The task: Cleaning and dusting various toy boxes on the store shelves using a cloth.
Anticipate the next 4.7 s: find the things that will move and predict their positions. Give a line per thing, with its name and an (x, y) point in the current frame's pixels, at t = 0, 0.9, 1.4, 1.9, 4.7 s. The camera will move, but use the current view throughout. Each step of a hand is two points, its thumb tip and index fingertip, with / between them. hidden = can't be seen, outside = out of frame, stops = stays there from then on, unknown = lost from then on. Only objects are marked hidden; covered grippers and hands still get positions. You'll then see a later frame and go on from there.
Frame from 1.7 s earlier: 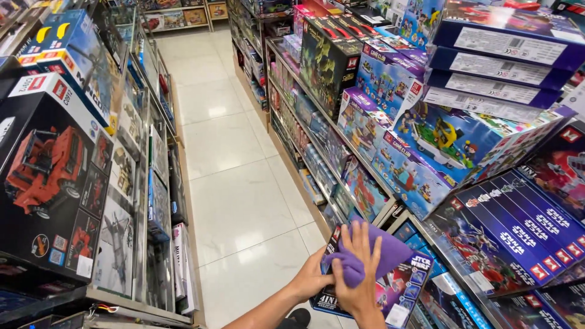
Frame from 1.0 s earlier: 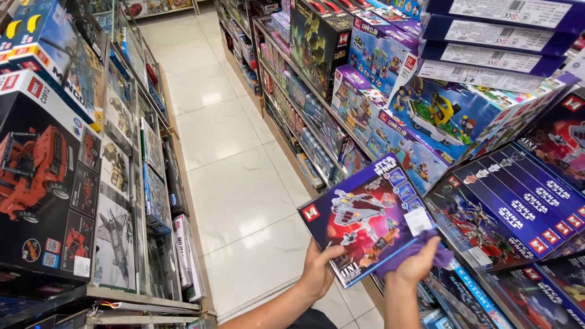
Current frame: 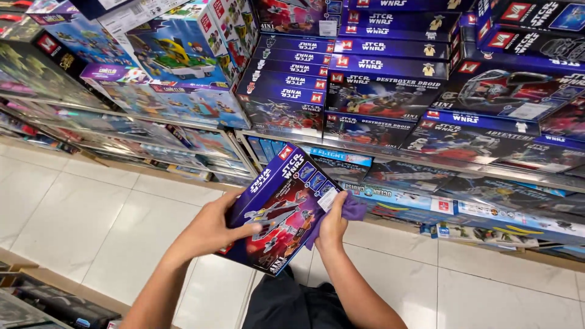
purple cloth: (343, 212) (365, 200) (362, 198) (347, 193) (342, 199)
Star Wnrs starfighter box: (282, 212) (272, 13) (281, 4) (276, 12) hidden
left hand: (259, 226)/(251, 188) (264, 12)/outside outside (271, 8)/outside outside
right hand: (343, 193)/(324, 193) (393, 187)/(383, 181) (388, 184)/(379, 179) (372, 179)/(363, 173) (360, 180)/(350, 178)

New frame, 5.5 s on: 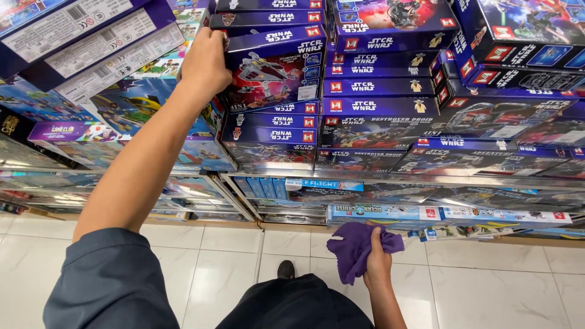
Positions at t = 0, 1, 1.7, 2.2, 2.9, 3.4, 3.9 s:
purple cloth: (358, 249) (357, 238) (347, 245) (346, 251) (349, 253) (348, 251) (342, 244)
Star Wnrs assault ship box: (272, 69) (251, 30) stops
Star Wnrs mech figures box: (64, 23) outside (137, 26) (249, 65) (262, 77) (254, 69) (199, 55)
Star Wnrs mech figures box: (96, 50) (96, 50) (96, 50) (96, 50) (96, 50) (96, 50) (63, 6)
left hand: (226, 71)/(218, 43) outside unknown
right hand: (379, 229)/(366, 224) (369, 216)/(358, 214) (363, 223)/(352, 219) (363, 230)/(355, 227) (367, 234)/(356, 232) (364, 232)/(354, 231) (356, 222)/(346, 220)

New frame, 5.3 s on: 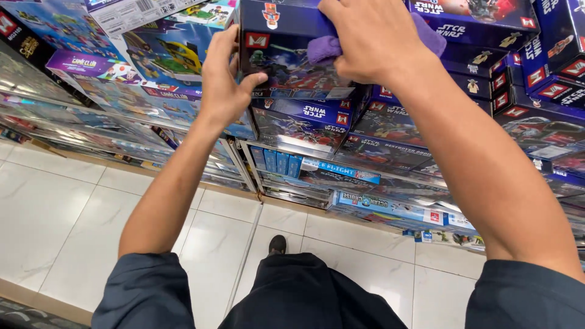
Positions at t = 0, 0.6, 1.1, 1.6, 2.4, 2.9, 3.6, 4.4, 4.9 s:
purple cloth: (366, 44) (369, 50) (397, 48) (392, 63) (374, 91) (380, 100) (467, 94) (459, 16) (483, 240)
Star Wnrs mech figures box: (306, 50) (313, 61) (314, 49) (302, 35) stops
Space Us box: (146, 11) (146, 11) outside (232, 48) (308, 82) (302, 81) (279, 88) stops
Star Wnrs destroyer droid box: (475, 14) (475, 14) (475, 14) (475, 14) (475, 14) (475, 14) (475, 14) outside (427, 193)
left hand: (267, 79)/(248, 29) (93, 22)/(95, 30) outside (202, 106)/(179, 75) (261, 102)/(249, 88) (280, 115)/(239, 92) (328, 127)/(318, 100) (313, 149)/(300, 123) (339, 156)/(375, 176)
right hand: (345, 57)/(321, 4) (341, 55)/(337, 24) (341, 47)/(330, 5) (362, 26)/(361, 5) (365, 100)/(374, 53) (363, 105)/(378, 47) (434, 76)/(466, 58) (441, 24)/outside (450, 240)/(454, 216)

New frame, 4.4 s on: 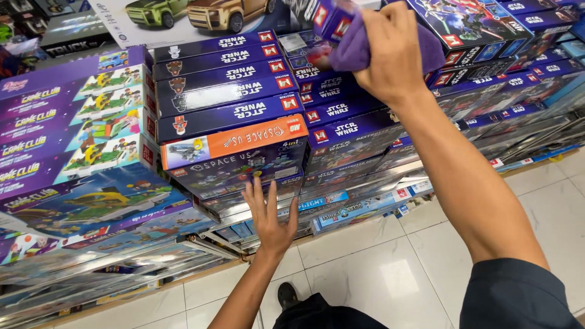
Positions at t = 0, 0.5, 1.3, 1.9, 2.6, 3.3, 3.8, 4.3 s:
purple cloth: (375, 48) (494, 233) (441, 270) (437, 255) (457, 306) (497, 284) (500, 206) (371, 96)
Star Wnrs destroyer droid box: (340, 20) (437, 221) (456, 315) (436, 280) (415, 260) (458, 326) outside (394, 36)
left hand: (296, 200)/(275, 183) (324, 199)/(364, 202) (397, 291)/(393, 275) (395, 280)/(379, 266) (374, 269)/(380, 248) (392, 299)/(396, 285) (335, 252)/(355, 235) (338, 275)/(351, 270)
right hand: (362, 56)/(366, 14) (464, 243)/(459, 223) (410, 273)/(405, 242) (428, 234)/(418, 221) (455, 274)/(434, 277) (491, 248)/(466, 264) (508, 149)/(482, 166) (392, 27)/(383, 42)

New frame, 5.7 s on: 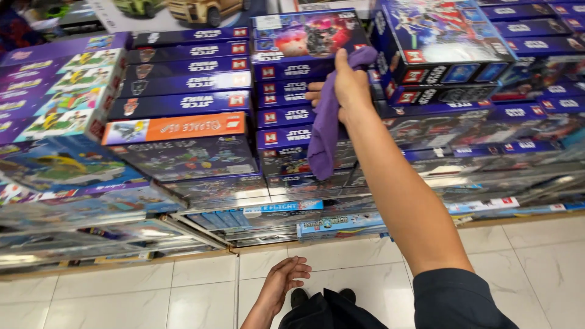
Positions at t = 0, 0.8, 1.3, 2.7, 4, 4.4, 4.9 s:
purple cloth: (329, 114) (457, 114) (454, 220) (459, 307) (527, 317) outside (480, 288)
Star Wnrs destroyer droid box: (309, 38) (310, 92) stops
Star Wnrs mech figures box: (443, 37) (385, 38) (364, 129) (379, 318) outside outside outside
left hand: (294, 258)/(305, 262) (341, 196)/(348, 183) (354, 211)/(363, 186) (337, 317)/(335, 301) outside outside outside
right hand: (345, 48)/(330, 73) (446, 64)/(453, 80) (437, 202)/(453, 180) (441, 319)/(439, 289) (533, 325)/(528, 288) outside/(439, 324) (482, 269)/(469, 247)

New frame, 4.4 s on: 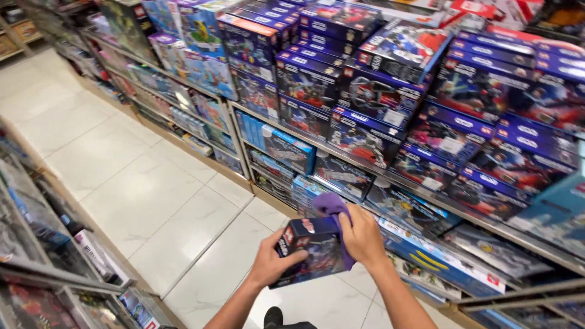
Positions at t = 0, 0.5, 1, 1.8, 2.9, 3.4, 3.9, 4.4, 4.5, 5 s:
purple cloth: (338, 219) (396, 234) (420, 138) (412, 67) (384, 59) (349, 158) (345, 275) (351, 287) (388, 263) (392, 319)
Star Wnrs mech figures box: (311, 251) (337, 140) (309, 63) (255, 14) (254, 25) stops
Star Wnrs Adventure box: (404, 48) (404, 48) (404, 48) (404, 48) outside (356, 94) (389, 281) (387, 289) (377, 295) (390, 284)
left hand: (306, 257)/(302, 238) (264, 173)/(273, 167) (243, 102)/(253, 94) (226, 20)/(232, 24) (264, 85)/(258, 89) (322, 158)/(333, 156) (330, 277)/(337, 265) (325, 287)/(325, 269) (325, 290)/(325, 269) (336, 294)/(330, 266)
right hand: (344, 216)/(342, 210) (403, 220)/(402, 203) (428, 121)/(431, 100) (379, 89)/(390, 56) (380, 92)/(376, 60) (340, 187)/(338, 159) (345, 281)/(337, 250) (353, 285)/(354, 256) (382, 261)/(386, 237) (420, 274)/(391, 256)

